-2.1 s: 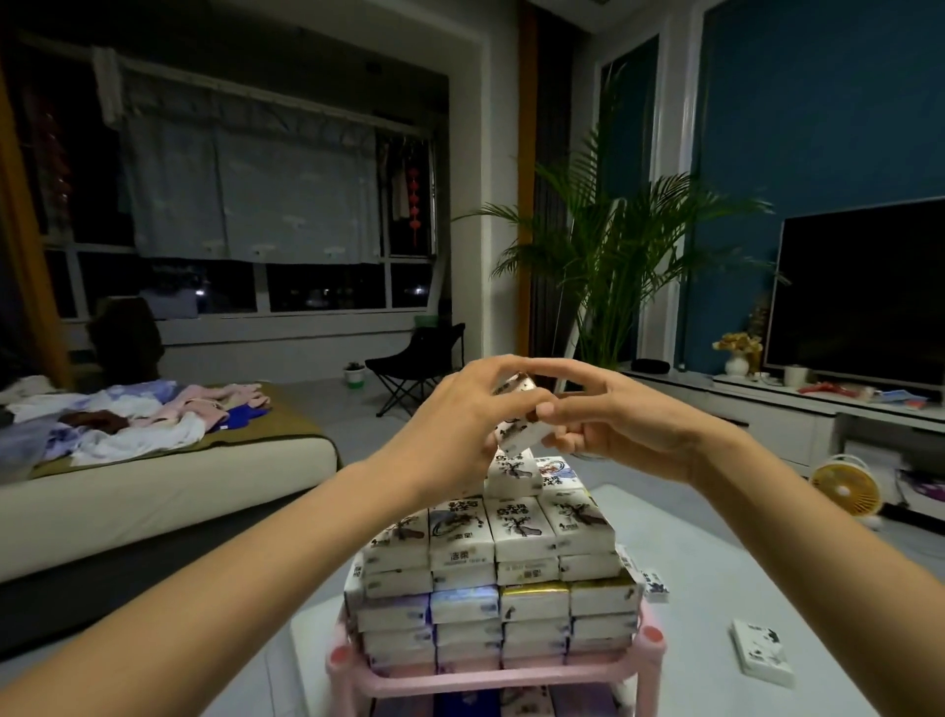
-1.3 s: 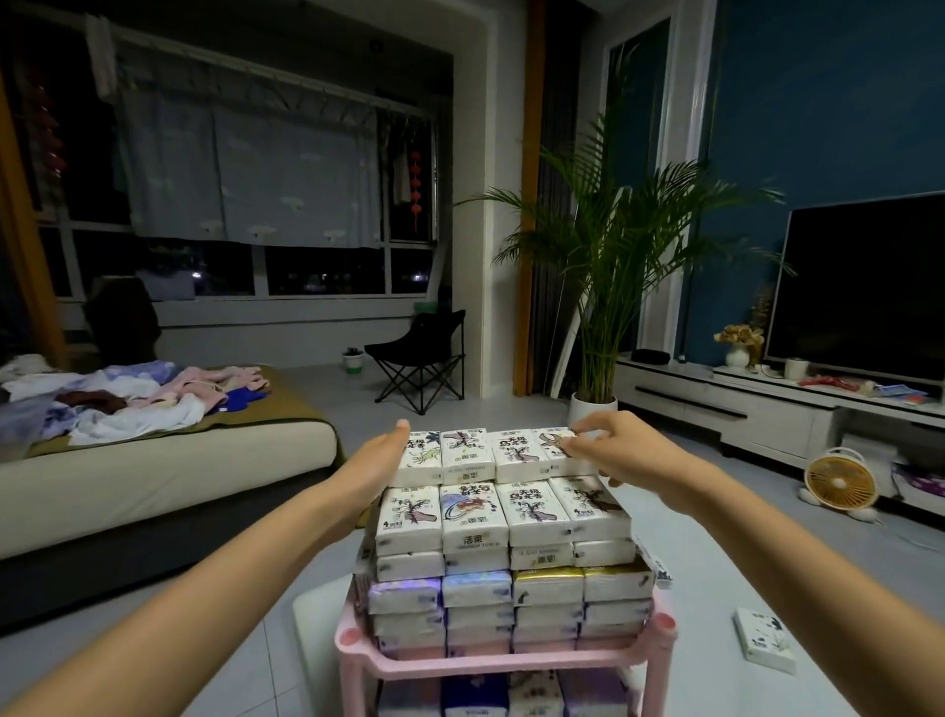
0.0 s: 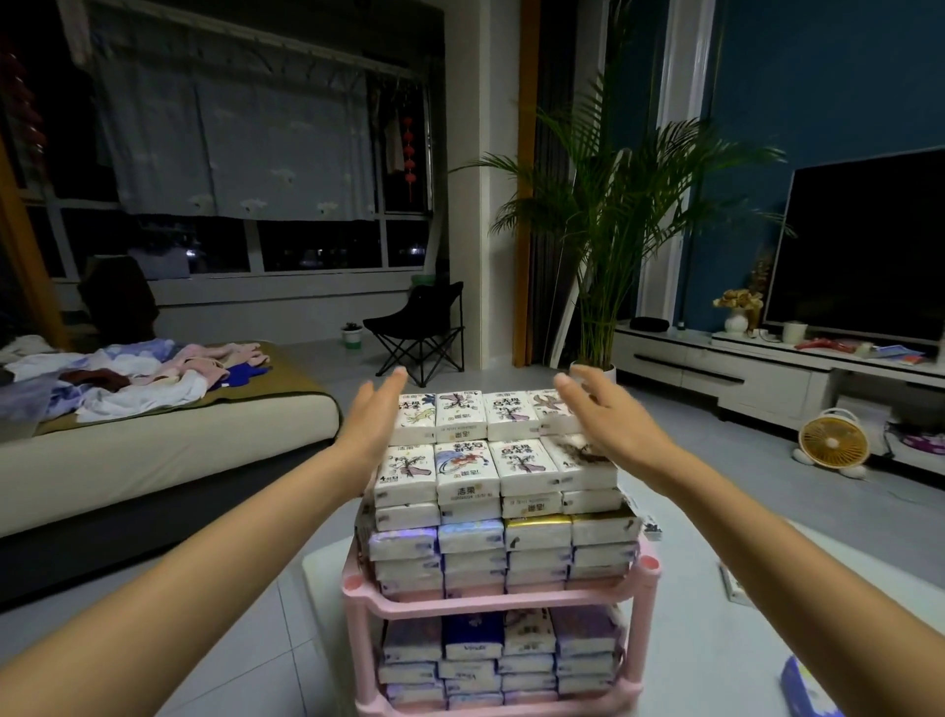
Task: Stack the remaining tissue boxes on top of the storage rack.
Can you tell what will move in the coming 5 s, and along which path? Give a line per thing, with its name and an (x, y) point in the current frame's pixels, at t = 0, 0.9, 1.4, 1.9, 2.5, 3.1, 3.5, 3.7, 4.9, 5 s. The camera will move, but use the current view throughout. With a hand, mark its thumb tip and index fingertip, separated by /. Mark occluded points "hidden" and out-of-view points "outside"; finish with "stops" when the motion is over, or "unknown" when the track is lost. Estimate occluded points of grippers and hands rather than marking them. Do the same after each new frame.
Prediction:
white printed tissue pack: (651, 528) (651, 528) (626, 530) (697, 542) (763, 596) (773, 567) (525, 462) (475, 446) (459, 451) (461, 449)
white printed tissue pack: (734, 585) (734, 585) (734, 585) (740, 601) (751, 626) (646, 618) (388, 467) (403, 459) stops
left hand: (407, 366)/(388, 378) (741, 691)/(733, 663) unknown
right hand: (553, 373)/(565, 356) (681, 559)/(674, 524) (634, 545)/(631, 517) (682, 551)/(706, 533) (748, 627)/(767, 620) (719, 657)/(711, 569) (524, 460)/(534, 425) (469, 431)/(489, 414) (460, 492)/(453, 405) (458, 500)/(441, 409)

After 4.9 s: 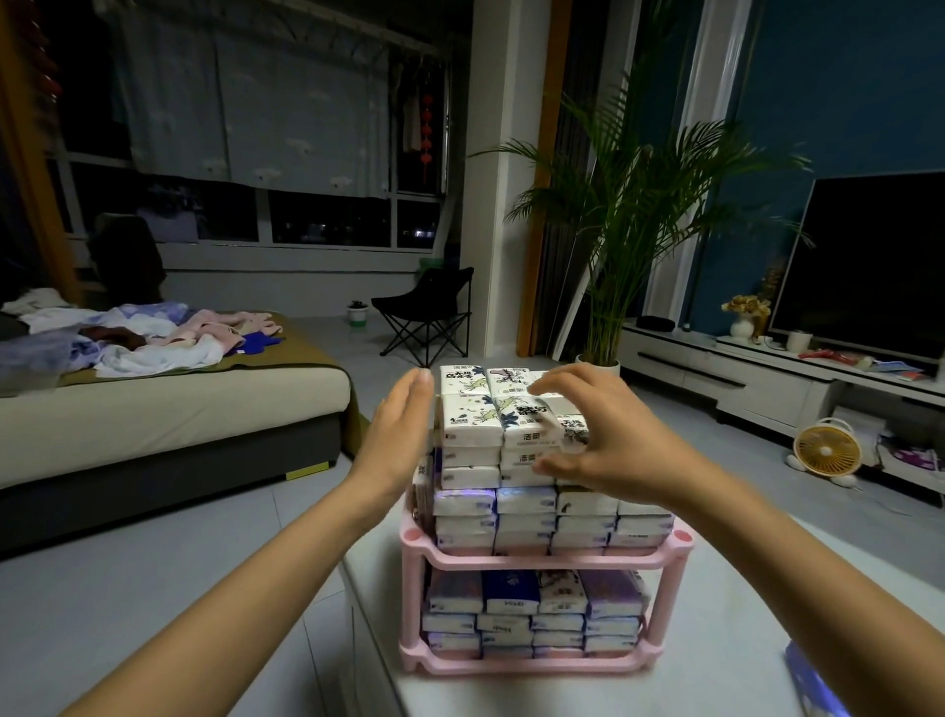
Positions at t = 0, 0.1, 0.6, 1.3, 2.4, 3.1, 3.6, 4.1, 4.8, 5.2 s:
white printed tissue pack: (935, 657) (935, 657) (935, 657) (935, 657) outside outside outside outside (656, 429) (648, 427)
white printed tissue pack: outside outside outside outside outside outside outside (729, 679) (610, 442) (602, 428)
left hand: (426, 365)/(423, 355) (416, 359)/(413, 358) (437, 358)/(462, 365) (796, 672)/(798, 628) outside/(738, 713) outside outside outside/(829, 674) (657, 458)/(612, 412) (625, 442)/(599, 399)
right hand: (525, 456)/(519, 377) (522, 463)/(507, 380) (509, 450)/(504, 378) outside outside outside outside outside (668, 412)/(671, 423) (665, 430)/(661, 420)

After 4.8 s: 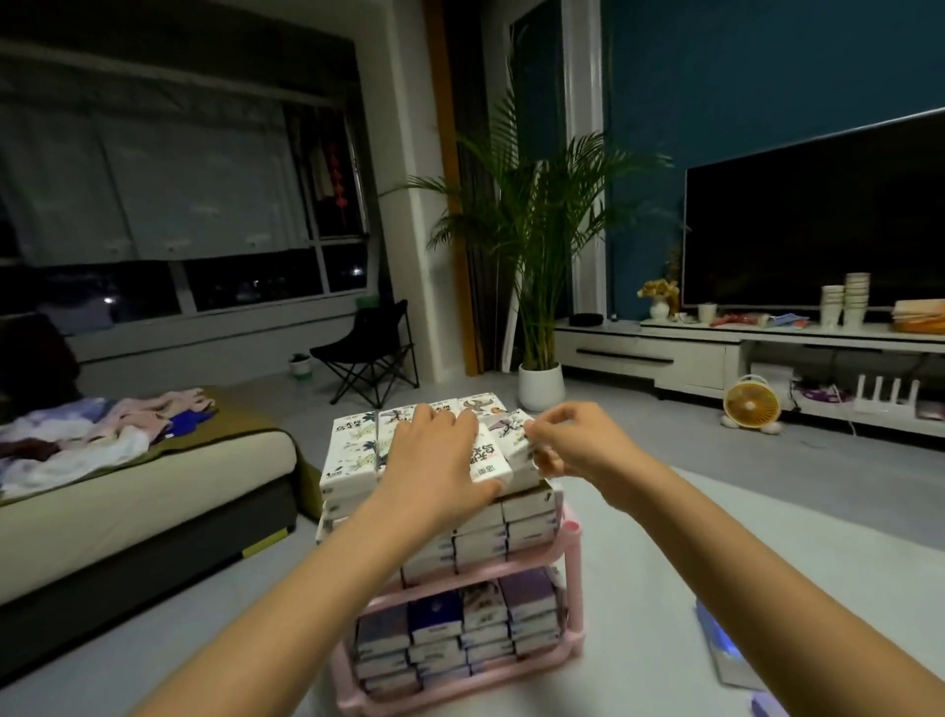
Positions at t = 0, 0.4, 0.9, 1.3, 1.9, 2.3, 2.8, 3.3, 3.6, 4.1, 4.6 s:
white printed tissue pack: (484, 457) (476, 445) (453, 447) stops
left hand: (513, 464)/(476, 431) (490, 455)/(469, 420) (333, 385)/(331, 388) (337, 397)/(352, 406) (331, 411)/(374, 421) (335, 411)/(385, 429) (319, 407)/(353, 415) outside/(681, 716) outside outside outside
right hand: (521, 421)/(525, 430) (524, 436)/(526, 426) (509, 432)/(518, 419) (482, 440)/(495, 387) (492, 373)/(493, 374) (480, 376)/(485, 387) (511, 366)/(511, 381) (767, 690)/(753, 667) outside outside outside

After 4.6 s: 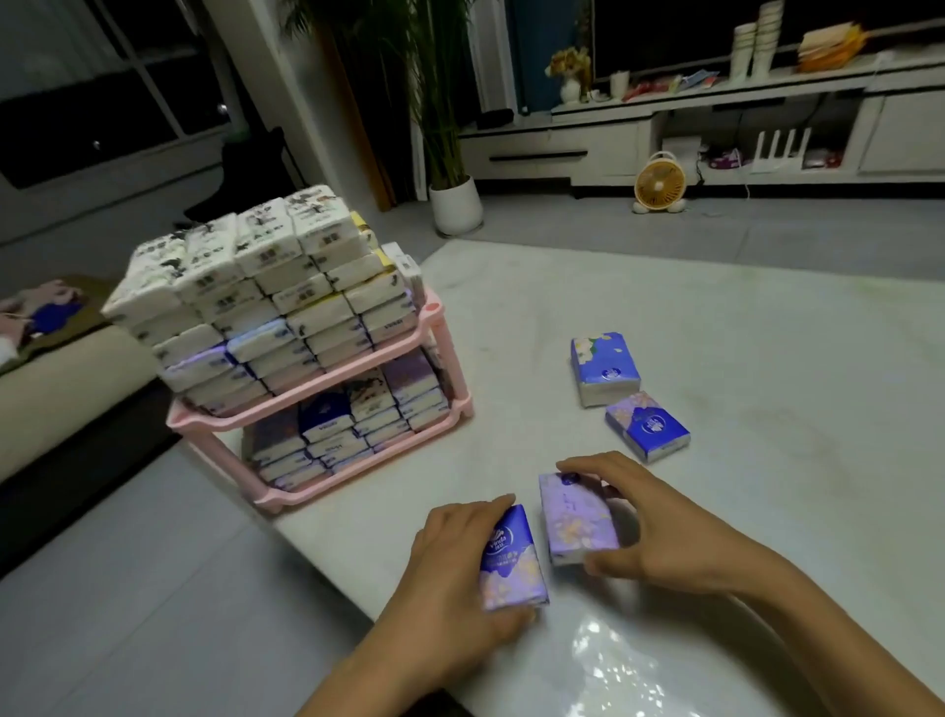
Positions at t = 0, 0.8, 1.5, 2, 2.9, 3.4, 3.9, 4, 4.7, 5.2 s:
small blue and lilac tissue pack: (509, 559) (120, 223) (153, 235) (144, 234) stops
lilac floral tissue pack: (577, 516) (203, 196) (204, 218) (212, 215) stops
small blue and lilac tissue pack: (647, 426) hidden hidden hidden (640, 427) (665, 419) (793, 487) (799, 493) outside (355, 276)
white printed tissue pack: hidden hidden hidden hidden hidden hidden outside outside outside (475, 150)
left hand: (544, 621)/(530, 500) (158, 251)/(157, 197) (122, 203)/(188, 252) (38, 142)/(80, 177) (587, 412)/(585, 365) (678, 444)/(710, 403) (887, 529)/(900, 487) outside/(896, 512) outside (388, 213)/(338, 220)
right hand: (580, 556)/(555, 473) (214, 217)/(193, 177) (199, 224)/(188, 191) (189, 166)/(213, 162) (630, 460)/(657, 405) (662, 423)/(685, 369) outside outside outside (476, 195)/(514, 154)

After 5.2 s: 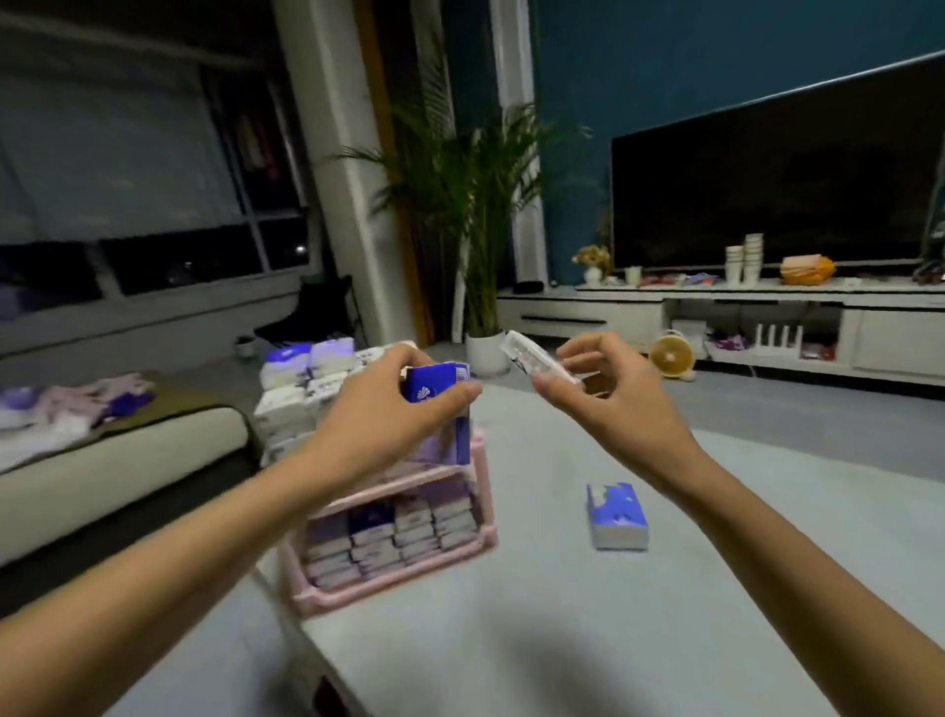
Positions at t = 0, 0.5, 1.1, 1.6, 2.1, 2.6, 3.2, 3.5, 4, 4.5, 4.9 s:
small blue and lilac tissue pack: (439, 409) (287, 332) (311, 342) (376, 297) (369, 330) (296, 361) (269, 384) (272, 385) stops
white printed tissue pack: (537, 359) (390, 329) (364, 342) (362, 341) hidden hidden hidden hidden (370, 346) stops
left hand: (484, 382)/(447, 378) (309, 295)/(288, 319) (325, 302)/(310, 324) (331, 256)/(331, 300) (254, 329)/(273, 336) (223, 336)/(241, 328) (270, 387)/(247, 368) (274, 385)/(248, 367) (241, 343)/(269, 372) (252, 330)/(297, 364) (248, 307)/(259, 305)
right hand: (532, 376)/(554, 355) (381, 334)/(399, 315) (374, 312)/(367, 321) (376, 298)/(375, 266) (365, 318)/(368, 310) (290, 344)/(301, 345) (273, 357)/(286, 376) (320, 357)/(308, 357) (351, 320)/(363, 317) (338, 334)/(354, 327) (365, 329)/(373, 318)

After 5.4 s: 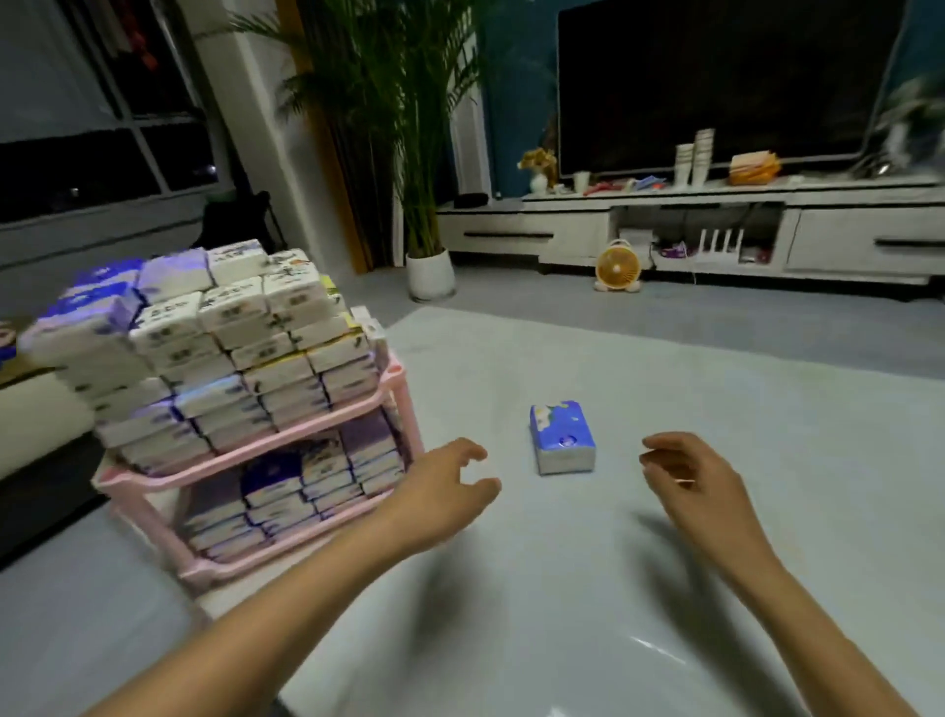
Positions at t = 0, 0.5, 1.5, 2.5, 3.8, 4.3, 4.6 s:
large blue floral tissue pack: (563, 436) (566, 429) (330, 478) (126, 252) hidden hidden (163, 286)
large blue floral tissue pack: hidden hidden hidden hidden outside outside (680, 472)
left hand: (499, 472)/(491, 443) (609, 448)/(542, 412) (332, 545)/(320, 429) (103, 306)/(94, 275) (915, 583)/(852, 499) outside/(927, 498) (673, 550)/(616, 379)
right hand: (651, 469)/(638, 445) (628, 503)/(618, 462) (389, 442)/(380, 440) (196, 219)/(218, 246) outside outside (694, 528)/(663, 392)

